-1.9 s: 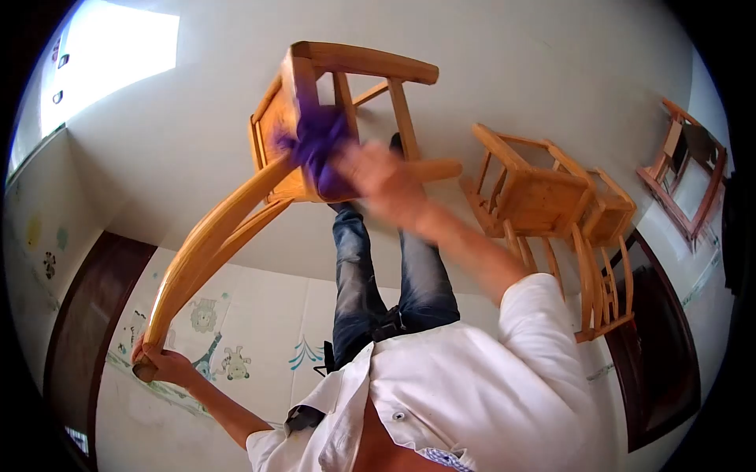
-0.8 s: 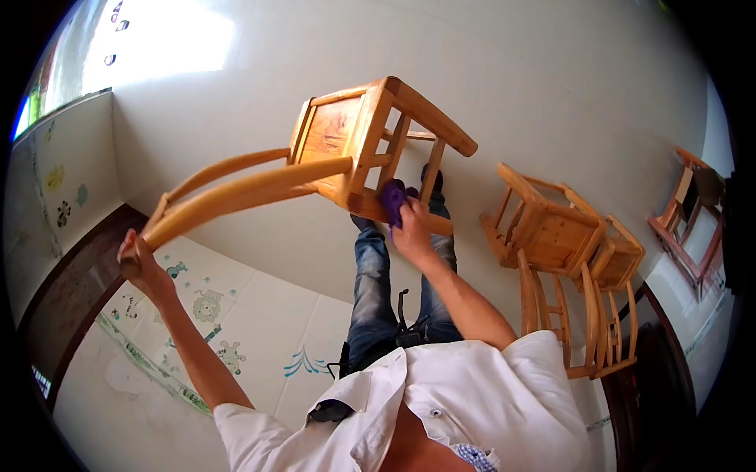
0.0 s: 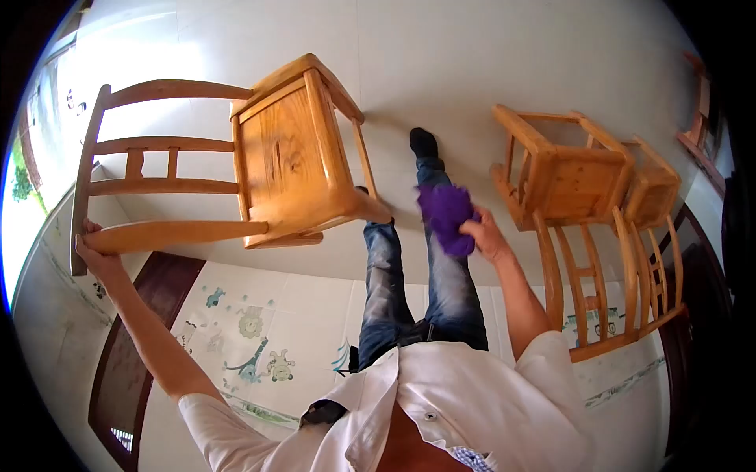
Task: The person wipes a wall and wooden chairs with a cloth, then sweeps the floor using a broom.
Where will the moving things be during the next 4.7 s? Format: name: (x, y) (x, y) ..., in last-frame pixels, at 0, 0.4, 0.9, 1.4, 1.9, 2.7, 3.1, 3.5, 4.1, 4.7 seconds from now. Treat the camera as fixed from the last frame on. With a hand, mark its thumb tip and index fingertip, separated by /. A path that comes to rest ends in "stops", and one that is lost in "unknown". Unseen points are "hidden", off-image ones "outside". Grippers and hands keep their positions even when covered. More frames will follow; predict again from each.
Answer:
wooden chair with slatted back: (262, 163) (259, 168) (254, 173) (251, 174) (249, 182) (254, 182) (255, 186) (259, 174) (207, 187) (184, 300)
purple cloth: (446, 215) (395, 115) (353, 168) (351, 174) (383, 109) (356, 97) (355, 126) (372, 179) (461, 111) (596, 10)
left hand: (82, 235)/(88, 222) (78, 251)/(85, 239) (79, 258)/(85, 250) (78, 259)/(84, 250) (89, 274)/(87, 265) (93, 275)/(95, 274) (92, 268)/(94, 266) (93, 276)/(95, 273) (105, 277)/(107, 273) (137, 402)/(142, 397)
right hand: (460, 227)/(448, 210) (400, 123)/(396, 109) (356, 194)/(349, 177) (358, 187)/(353, 170) (384, 115)/(385, 108) (361, 112)/(357, 99) (347, 156)/(341, 152) (383, 179)/(378, 176) (476, 113)/(457, 100) (650, 36)/(604, 20)

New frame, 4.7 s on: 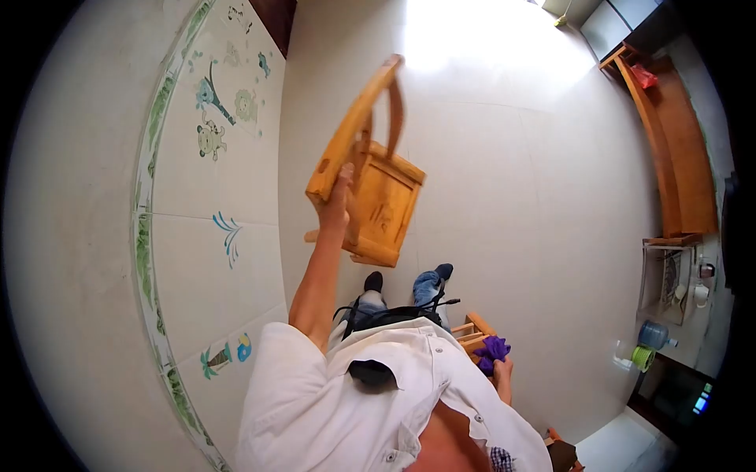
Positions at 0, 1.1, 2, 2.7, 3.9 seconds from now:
wooden chair with slatted back: (372, 195) (301, 229) (312, 207) stops
purple cloth: (491, 353) (487, 354) (495, 353) (628, 213) outside
left hand: (348, 176)/(338, 168) (211, 271)/(217, 274) (286, 260)/(284, 261) (618, 172)/(614, 181) outside
right hand: (492, 365)/(490, 355) (491, 367)/(489, 354) (493, 362)/(500, 353) (637, 239)/(638, 211) (655, 43)/(647, 44)

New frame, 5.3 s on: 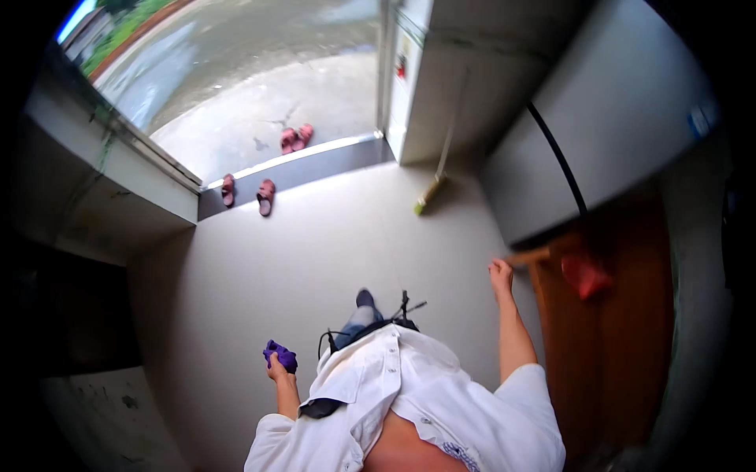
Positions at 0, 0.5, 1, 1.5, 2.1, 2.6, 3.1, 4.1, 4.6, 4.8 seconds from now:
purple cloth: (280, 355) (292, 302) (381, 304) (388, 329) (405, 448) (385, 466) outside outside outside outside
green broom with metal handle: (443, 159) (443, 159) (446, 153) (448, 172) (325, 272) (241, 385) outside outside outside (255, 468)
left hand: (274, 353)/(273, 352) (291, 303)/(289, 305) (373, 300)/(368, 308) (382, 329)/(377, 334) (401, 453)/(397, 451) (384, 471)/(384, 471) outside outside outside outside
right hand: (493, 267)/(492, 263) (474, 110)/(467, 100) (460, 96)/(457, 93) (478, 123)/(474, 123) (382, 233)/(385, 225) (237, 373)/(241, 368) outside outside outside outside

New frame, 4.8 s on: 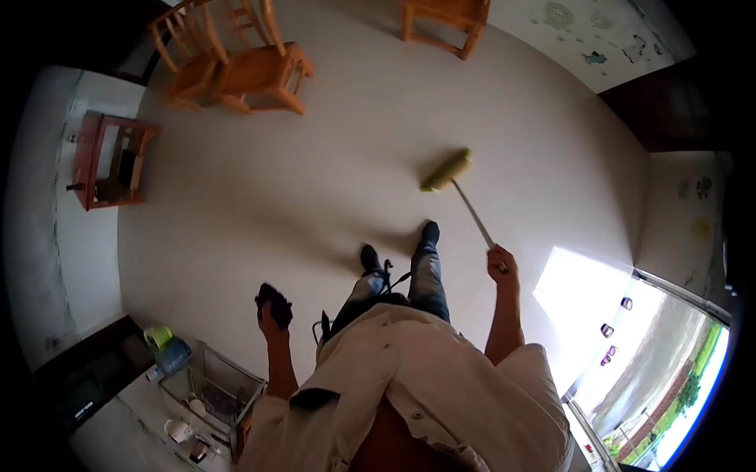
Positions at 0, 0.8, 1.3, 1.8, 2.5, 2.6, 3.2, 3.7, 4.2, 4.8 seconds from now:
purple cloth: (274, 304) (274, 326) (269, 294) (269, 287) (358, 240) (394, 223) (457, 158) (472, 166) (589, 160) (627, 162)
green broom with metal handle: (467, 203) (356, 192) (475, 239) (420, 206) (553, 286) (555, 305) (590, 273) (562, 162) (617, 279) (605, 331)
left hand: (269, 303)/(269, 293) (266, 323)/(270, 317) (264, 292)/(266, 285) (263, 286)/(265, 278) (360, 236)/(359, 228) (398, 214)/(397, 209) (463, 149)/(460, 151) (479, 155)/(472, 154) (598, 157)/(586, 153) (633, 165)/(626, 161)
right hand: (497, 243)/(500, 250) (406, 216)/(413, 223) (491, 273)/(493, 277) (438, 250)/(438, 251) (544, 320)/(543, 324) (546, 336)/(545, 340) (574, 309)/(573, 305) (561, 181)/(562, 184) (603, 301)/(603, 301) (593, 332)/(594, 330)

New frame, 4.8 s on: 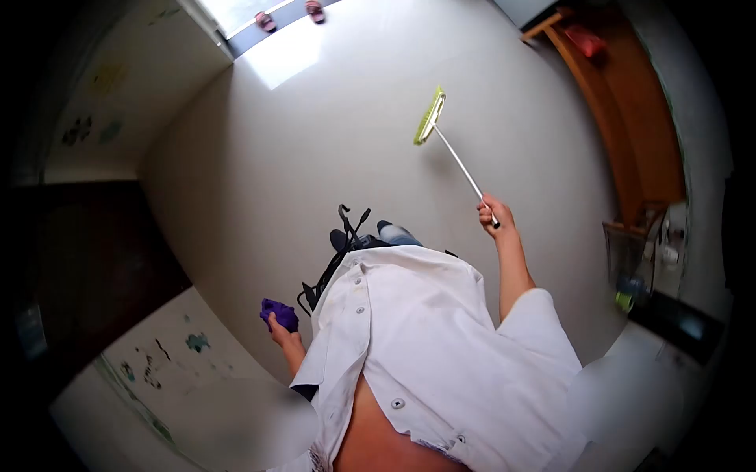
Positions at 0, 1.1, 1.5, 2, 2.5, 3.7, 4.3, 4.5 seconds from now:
purple cloth: (280, 315) (282, 175) (276, 73) (289, 15) outside outside outside outside
green broom with metal handle: (451, 151) (501, 76) (479, 12) (498, 99) outside outside outside outside
left hand: (273, 312)/(274, 311) (277, 158)/(271, 164) (274, 63)/(269, 69) (289, 7)/(285, 12) outside outside outside outside
right hand: (484, 198)/(485, 203) (479, 63)/(481, 64) (471, 22)/(478, 23) (490, 103)/(491, 104) outside outside outside (494, 3)/(497, 3)

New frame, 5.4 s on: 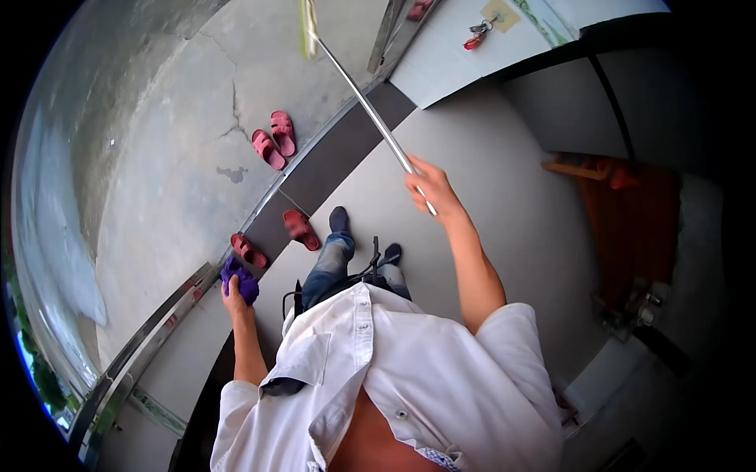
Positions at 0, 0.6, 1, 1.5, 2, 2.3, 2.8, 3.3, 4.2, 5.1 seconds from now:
purple cloth: (240, 280) (263, 281) (275, 295) (265, 260) (249, 273) (251, 253) (279, 237) (358, 213) (418, 163) (433, 196)
green broom with metal handle: (352, 85) (466, 197) (361, 76) (482, 231) (468, 205) (400, 128) (520, 240) (594, 99) (541, 96) (536, 73)
left hand: (234, 277)/(231, 272) (256, 277)/(251, 272) (267, 292)/(261, 287) (257, 255)/(256, 249) (243, 267)/(240, 258) (245, 249)/(247, 243) (272, 229)/(275, 229) (359, 202)/(341, 202) (421, 153)/(400, 152) (434, 185)/(412, 185)
right hand: (411, 181)/(405, 161) (465, 214)/(471, 217) (435, 147)/(422, 135) (490, 303)/(488, 293) (458, 247)/(460, 246) (472, 227)/(465, 205) (518, 288)/(516, 290) (589, 122)/(592, 127) (544, 147)/(542, 145) (534, 80)/(530, 83)

